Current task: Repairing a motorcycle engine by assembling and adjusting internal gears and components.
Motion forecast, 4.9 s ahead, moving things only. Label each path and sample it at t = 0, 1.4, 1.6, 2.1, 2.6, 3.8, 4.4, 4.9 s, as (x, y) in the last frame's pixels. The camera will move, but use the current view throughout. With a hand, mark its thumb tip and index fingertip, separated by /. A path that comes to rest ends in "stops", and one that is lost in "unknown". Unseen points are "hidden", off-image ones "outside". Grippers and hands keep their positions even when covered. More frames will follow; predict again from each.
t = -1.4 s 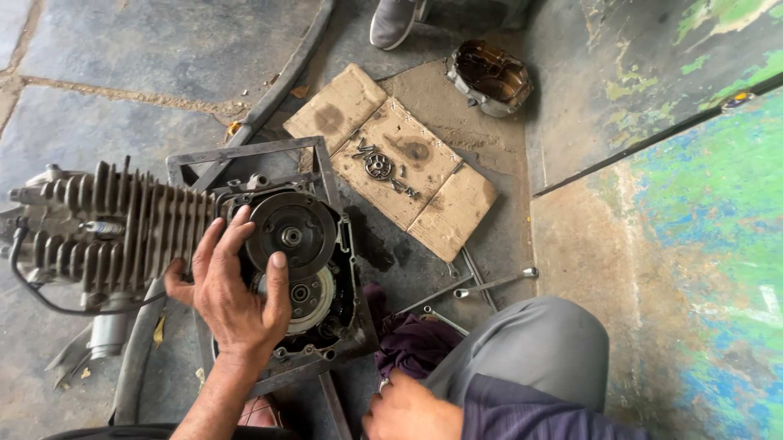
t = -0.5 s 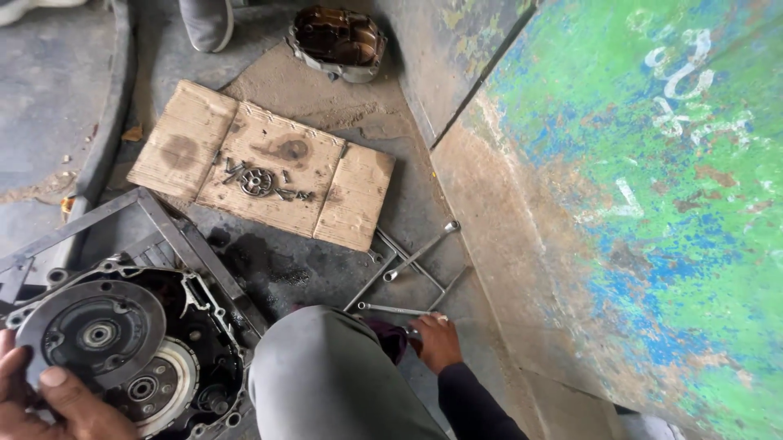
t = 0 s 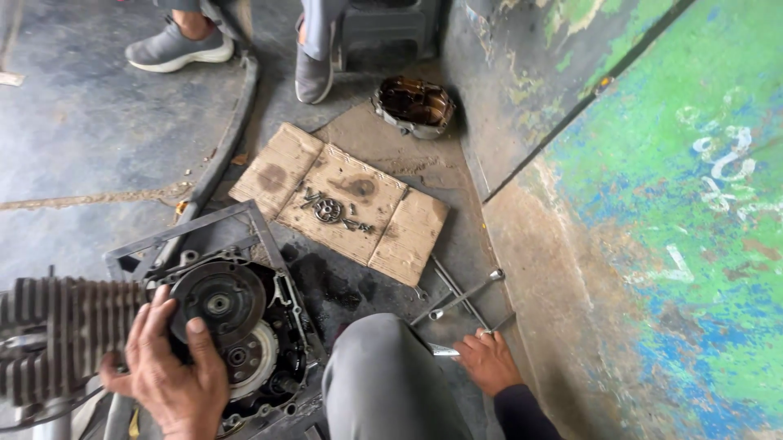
long double-ended ring spanner: (462, 356) (329, 270) (322, 270) (324, 314) (310, 314) (343, 274) (336, 281) (350, 253)
left hand: (192, 321)/(175, 314) (272, 338)/(178, 278) (272, 336)/(179, 278) (276, 335)/(202, 277) (268, 332)/(235, 307) (292, 326)/(259, 296) (289, 320)/(261, 301) (293, 322)/(262, 302)
right hand: (455, 360)/(458, 349) (308, 284)/(313, 280) (306, 286)/(309, 282) (311, 322)/(311, 324) (307, 308)/(304, 301) (352, 273)/(354, 274) (349, 271)/(352, 276) (345, 252)/(346, 248)

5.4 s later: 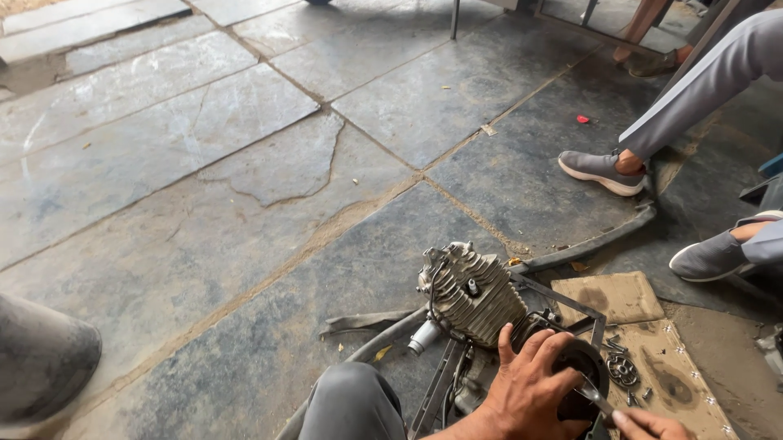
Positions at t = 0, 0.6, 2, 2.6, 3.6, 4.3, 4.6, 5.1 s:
long double-ended ring spanner: (614, 414) (630, 425) outside (606, 427) (597, 435) (650, 416) (622, 427) (635, 419)
left hand: (581, 426)/(574, 383) (585, 424)/(581, 380) (566, 420)/(569, 347) (576, 425)/(558, 332) (575, 418)/(565, 337) stops
right hand: (621, 418)/(617, 417) (635, 428)/(626, 430) (570, 420)/(558, 434) (597, 408)/(596, 435) (586, 413)/outside (597, 393)/(601, 404) (583, 396)/(590, 424) (592, 395)/(599, 419)

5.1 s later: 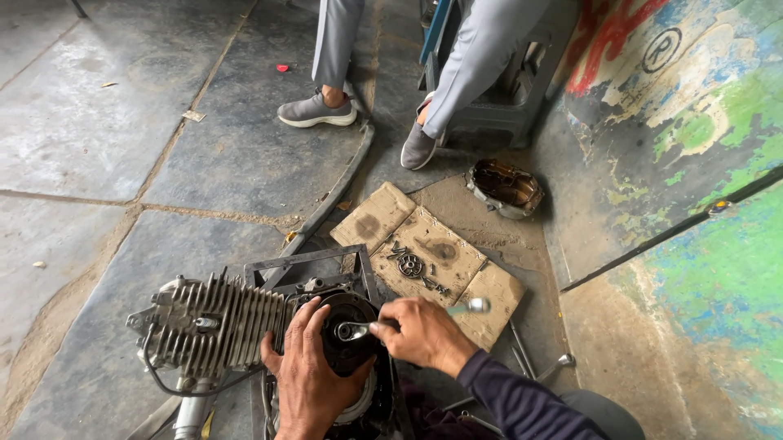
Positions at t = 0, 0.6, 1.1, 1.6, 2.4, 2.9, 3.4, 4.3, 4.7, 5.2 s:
long double-ended ring spanner: (412, 319) (403, 347) (407, 344) (410, 302) (412, 302) (420, 332) (420, 345) (420, 353) (419, 356) (421, 341)
left hand: (371, 364)/(325, 302) (372, 363)/(324, 303) (375, 357)/(316, 300) (376, 361)/(318, 287) (376, 352)/(327, 288) stops
right hand: (377, 326)/(393, 338) (375, 336)/(386, 359) (379, 332)/(398, 354) (373, 322)/(390, 322) (378, 330)/(407, 317) (376, 341)/(409, 345) (377, 343)/(408, 359) (383, 343)/(397, 361) (383, 346)/(405, 366) (379, 338)/(414, 352)

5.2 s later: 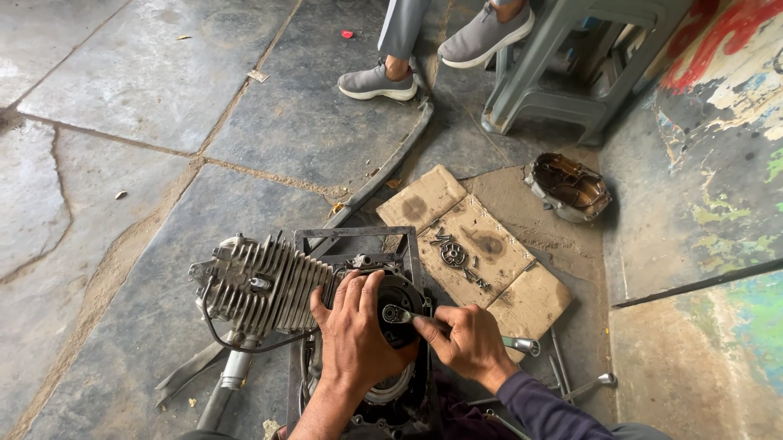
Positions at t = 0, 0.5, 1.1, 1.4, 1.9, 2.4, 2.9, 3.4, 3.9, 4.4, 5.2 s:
long double-ended ring spanner: (460, 332) (461, 328) (462, 321) (462, 315) (458, 348) (461, 353) (462, 337) (446, 283) (449, 371) (453, 331) (456, 305)
right hand: (417, 323)/(450, 343) (413, 326)/(450, 334) (415, 325)/(453, 327) (415, 323)/(454, 322) (416, 330)/(445, 359) (411, 330)/(437, 358) (410, 325)/(441, 334) (410, 311)/(430, 298) (413, 328)/(426, 361) (417, 322)/(436, 338) (415, 320)/(428, 317)

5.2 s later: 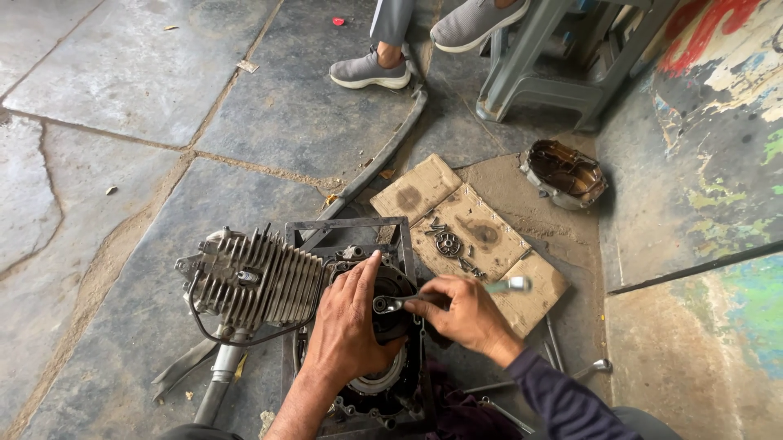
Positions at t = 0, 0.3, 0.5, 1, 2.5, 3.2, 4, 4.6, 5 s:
long double-ended ring spanner: (450, 295) (440, 340) (428, 371) (492, 317) (478, 402) stops
left hand: (400, 340)/(371, 250) (397, 341)/(370, 251) (388, 341)/(371, 251) (379, 313)/(343, 240) (346, 304)/(342, 275) (351, 311)/(345, 277) (357, 309)/(352, 275) (357, 315)/(350, 279) (351, 311)/(346, 280)
right hand: (408, 311)/(421, 307) (406, 325)/(422, 343) (399, 325)/(413, 358) (446, 276)/(463, 296) (360, 320)/(368, 301) (374, 314)/(368, 297) (373, 303)/(390, 301) (376, 310)/(387, 301) (443, 253)/(443, 265)

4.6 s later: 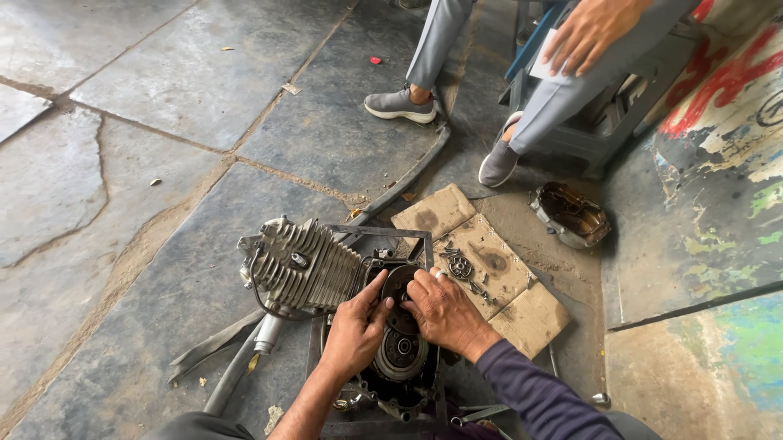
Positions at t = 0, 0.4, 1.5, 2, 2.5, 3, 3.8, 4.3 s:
long double-ended ring spanner: (487, 413) (487, 413) (504, 332) (449, 357) (455, 348) (580, 254) (470, 322) (439, 354)
left hand: (389, 302)/(384, 271) (385, 298)/(381, 272) (395, 271)/(387, 276) (389, 275)/(374, 298) (392, 275)/(377, 289) (397, 269)/(378, 277) (386, 269)/(375, 286) (386, 273)/(376, 291)
right hand: (404, 302)/(415, 294) (463, 262)/(462, 274) (493, 330)/(500, 325) (440, 330)/(426, 341) (433, 329)/(428, 344) (577, 269)/(516, 258) (450, 317)/(437, 315) (420, 322)/(413, 339)

